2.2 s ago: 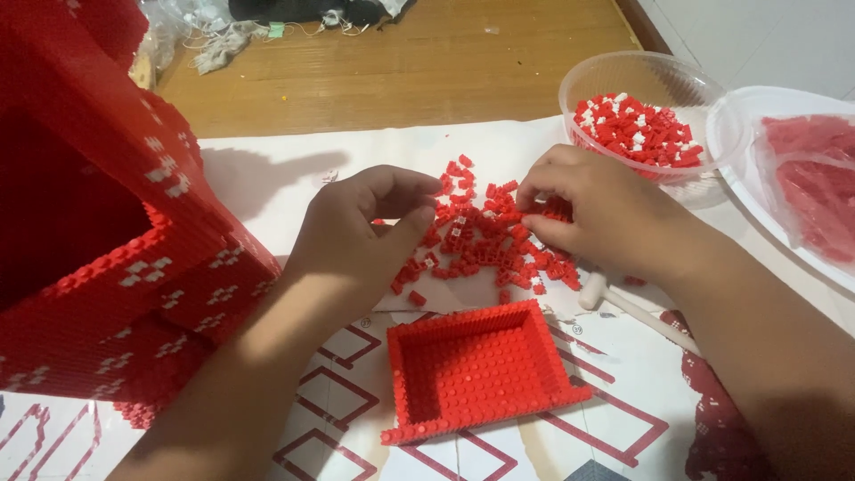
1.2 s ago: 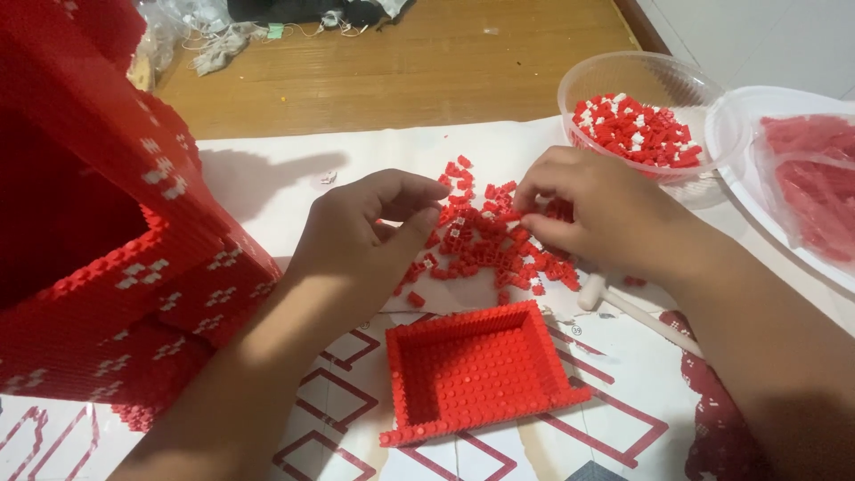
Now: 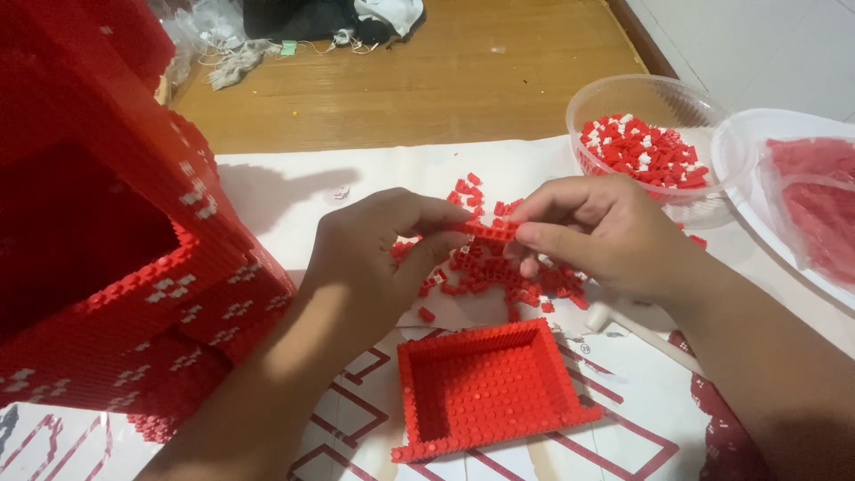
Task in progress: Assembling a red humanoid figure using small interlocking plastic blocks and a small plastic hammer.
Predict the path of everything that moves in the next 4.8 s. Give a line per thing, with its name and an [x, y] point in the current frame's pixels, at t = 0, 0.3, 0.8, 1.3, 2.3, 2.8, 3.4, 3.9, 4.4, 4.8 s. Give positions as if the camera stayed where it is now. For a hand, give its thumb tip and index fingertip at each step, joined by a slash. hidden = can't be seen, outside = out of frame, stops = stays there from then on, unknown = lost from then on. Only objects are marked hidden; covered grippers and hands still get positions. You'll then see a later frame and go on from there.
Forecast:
short strip of joined red blocks: [488, 231] [492, 213] hidden hidden hidden hidden hidden hidden hidden hidden
ring-shaped cluster of joined red and white blocks: hidden hidden hidden hidden hidden [448, 245] [455, 183] [412, 170] [406, 174] [411, 182]
left hand: [459, 235]/[464, 214] [381, 167]/[421, 172] [369, 176]/[417, 183] [365, 254]/[424, 243] [463, 298]/[468, 297] [456, 254]/[466, 215] [452, 219]/[448, 170] [425, 201]/[398, 143] [410, 187]/[391, 139] [415, 196]/[403, 148]
right hand: [521, 236]/[507, 234] [523, 217]/[518, 215] [553, 175]/[551, 188] [553, 227]/[560, 232] [555, 244]/[536, 233] [553, 198]/[518, 195] [548, 193]/[524, 172] [514, 279]/[505, 286] [530, 219]/[520, 216] [542, 188]/[538, 203]

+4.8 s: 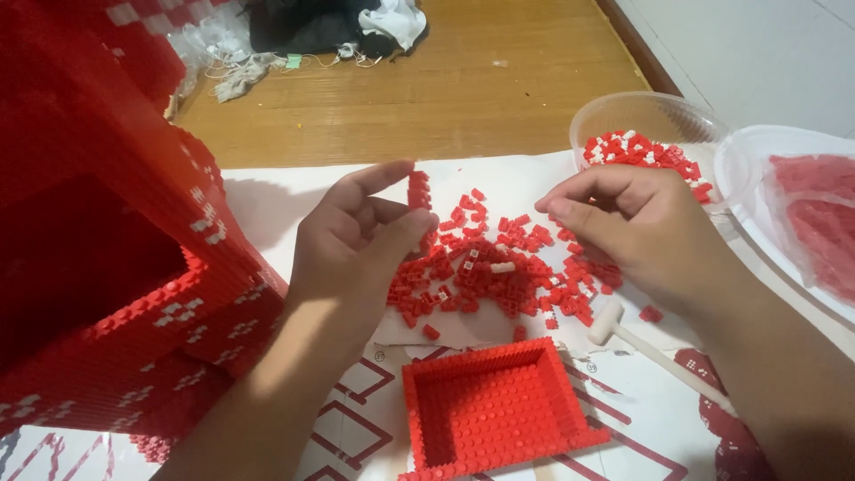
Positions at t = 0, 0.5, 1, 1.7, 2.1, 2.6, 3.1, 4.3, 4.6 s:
ring-shaped cluster of joined red and white blocks: [419, 200] [498, 260] [502, 253] [503, 261] [491, 245] [488, 247] [512, 225] [497, 255] [514, 275]
left hand: [424, 215]/[411, 166] [501, 305]/[471, 169] [481, 262]/[487, 211] [525, 307]/[493, 202] [485, 246]/[487, 204] [484, 253]/[481, 192] [479, 257]/[441, 212] [496, 271]/[508, 293] [503, 284]/[513, 299]
right hand: [550, 206]/[545, 221] [524, 294]/[519, 258] [533, 261]/[508, 237] [529, 265]/[509, 254] [522, 288]/[509, 255] [523, 275]/[495, 238] [555, 218]/[524, 210] [514, 286]/[506, 263] [526, 286]/[525, 287]

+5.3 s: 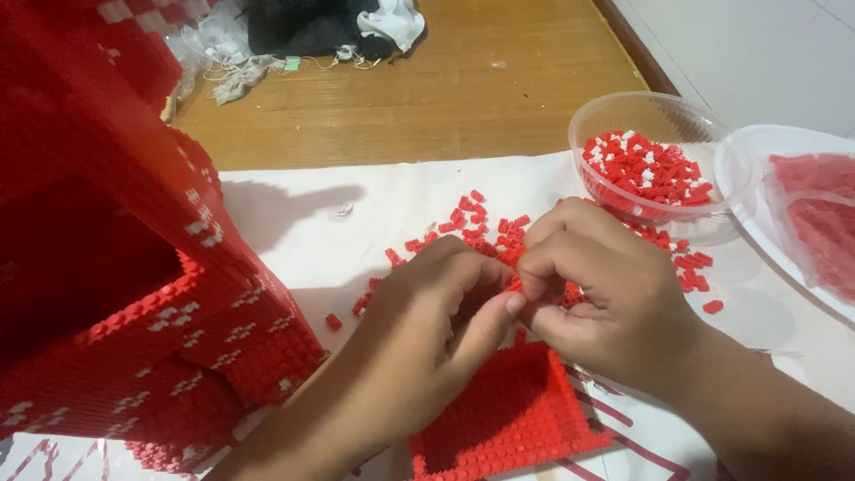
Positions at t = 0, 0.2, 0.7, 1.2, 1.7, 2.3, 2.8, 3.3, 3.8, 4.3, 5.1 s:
ring-shaped cluster of joined red and white blocks: [516, 283] [514, 282] [510, 316] [549, 240] [513, 257] [500, 263] [499, 265] [492, 248] [489, 257] [491, 267] [482, 258]
left hand: [513, 301]/[509, 305] [512, 299]/[508, 308] [454, 247]/[466, 262] [405, 214]/[451, 254] [449, 232]/[456, 215] [486, 264]/[493, 269] [483, 259]/[494, 277] [472, 258]/[483, 251] [481, 261]/[486, 283] [490, 267]/[493, 292] [479, 264]/[484, 282]
right hand: [524, 275]/[545, 299] [521, 279]/[543, 301] [519, 297]/[556, 324] [558, 259]/[581, 235] [519, 264]/[510, 241] [501, 276]/[489, 269] [500, 279]/[490, 294] [500, 257]/[491, 254] [502, 266]/[502, 265] [510, 271]/[492, 287] [503, 260]/[496, 269]

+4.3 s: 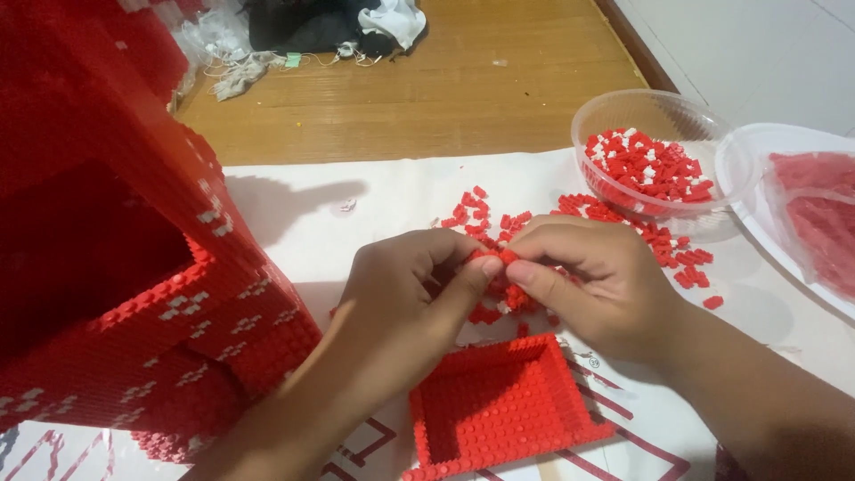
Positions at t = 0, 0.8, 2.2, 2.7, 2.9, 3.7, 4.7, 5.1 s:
ring-shaped cluster of joined red and white blocks: [497, 261] [489, 252] [490, 221] [515, 239] [509, 256] hidden hidden hidden
tiny red block: hidden hidden hidden hidden hidden [541, 281] [513, 253] [526, 227]
left hand: [496, 261]/[499, 286] [486, 258]/[490, 276] [457, 222]/[480, 218] [479, 248]/[480, 197] [483, 247]/[493, 237] [437, 208]/[446, 214] [446, 233]/[463, 215] [442, 234]/[452, 225]
right hand: [516, 265]/[498, 281] [509, 254]/[502, 263] [532, 267]/[507, 277] [526, 230]/[525, 239] [514, 256]/[504, 258] [537, 298]/[520, 302] [522, 253]/[506, 271] [531, 235]/[504, 226]

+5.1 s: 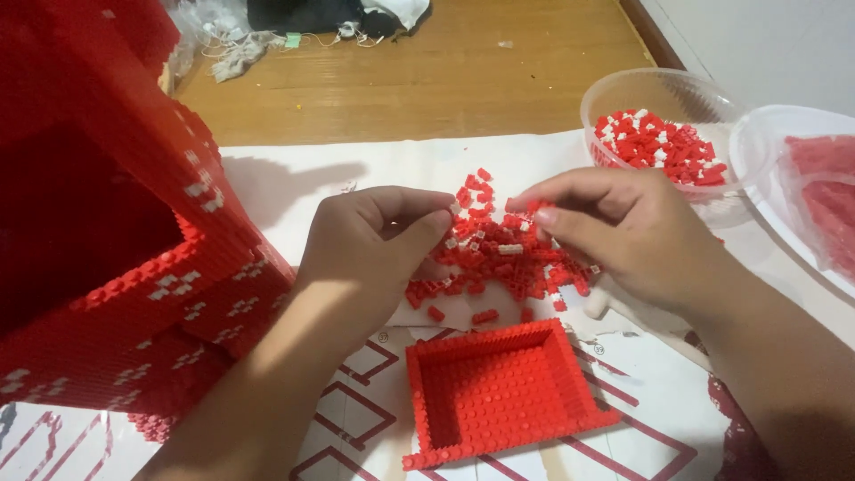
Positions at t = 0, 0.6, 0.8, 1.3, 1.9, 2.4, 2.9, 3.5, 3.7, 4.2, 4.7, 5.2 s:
small white plastic hammer: [641, 329] [641, 329] [641, 329] [641, 329] [641, 329] [641, 329] [641, 329] [641, 329] [641, 329] [641, 329] [641, 329] [666, 332]
tiny red block: [532, 210] [568, 180] [596, 172] [602, 406] [585, 409] [586, 408] [585, 408] [586, 407] [587, 408] [586, 407] [587, 409] [600, 411]
left hand: [444, 216]/[455, 207] [545, 404]/[570, 311] [542, 461]/[573, 316] [534, 458]/[574, 319] [531, 463]/[567, 323] [530, 462]/[563, 319] [533, 456]/[564, 317] [530, 454]/[563, 320] [532, 454]/[564, 319] [534, 455]/[567, 323] [534, 459]/[566, 321] [525, 449]/[560, 311]
right hand: [537, 217]/[508, 209] [566, 193]/[555, 170] [591, 196]/[605, 145] [640, 426]/[610, 419] [600, 427]/[584, 414] [600, 424]/[586, 418] [605, 423]/[589, 421] [602, 423]/[590, 422] [604, 420]/[587, 421] [610, 425]/[587, 422] [607, 446]/[588, 432] [692, 380]/[696, 340]

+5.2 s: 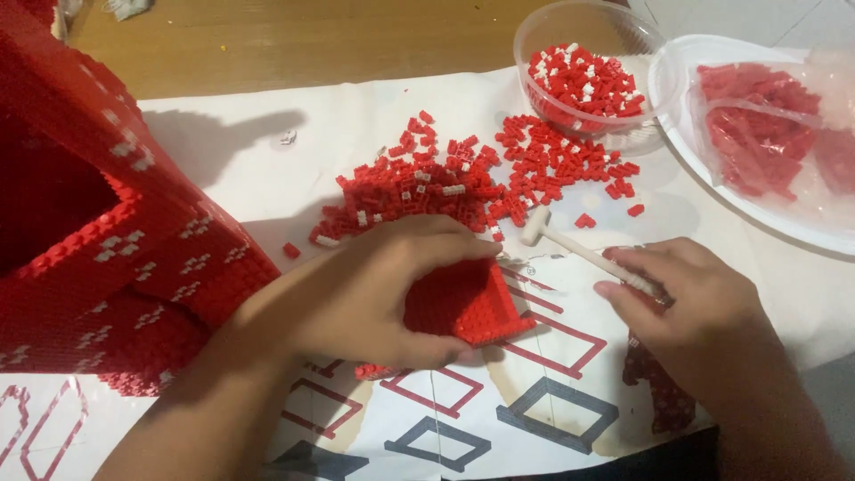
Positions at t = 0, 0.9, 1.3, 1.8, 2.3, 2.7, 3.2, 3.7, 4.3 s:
small white plastic hammer: [588, 254] [585, 325] [586, 309] [641, 256] [593, 247] [580, 248] [580, 248] hidden hidden
red rectangular tray-shaped block assembly: [438, 307] [435, 308] [435, 306] [432, 306] [414, 305] [397, 319] [394, 333] stops
tiny red block: [528, 322] [526, 323] [527, 322] [527, 323] [510, 325] [492, 334] [486, 339] stops
left hand: [467, 358]/[494, 244] [469, 355]/[493, 242] [465, 354]/[492, 239] [472, 360]/[493, 239] [439, 349]/[483, 237] [427, 363]/[473, 255] [417, 189]/[428, 186] [353, 167]/[376, 156] [331, 168]/[369, 166]
right hand: [607, 291]/[611, 258] [645, 356]/[623, 326] [673, 340]/[634, 332] [695, 290]/[674, 273] [629, 271]/[626, 242] [539, 286]/[525, 261] [466, 195]/[457, 194] [423, 243]/[413, 235] [423, 252]/[390, 250]

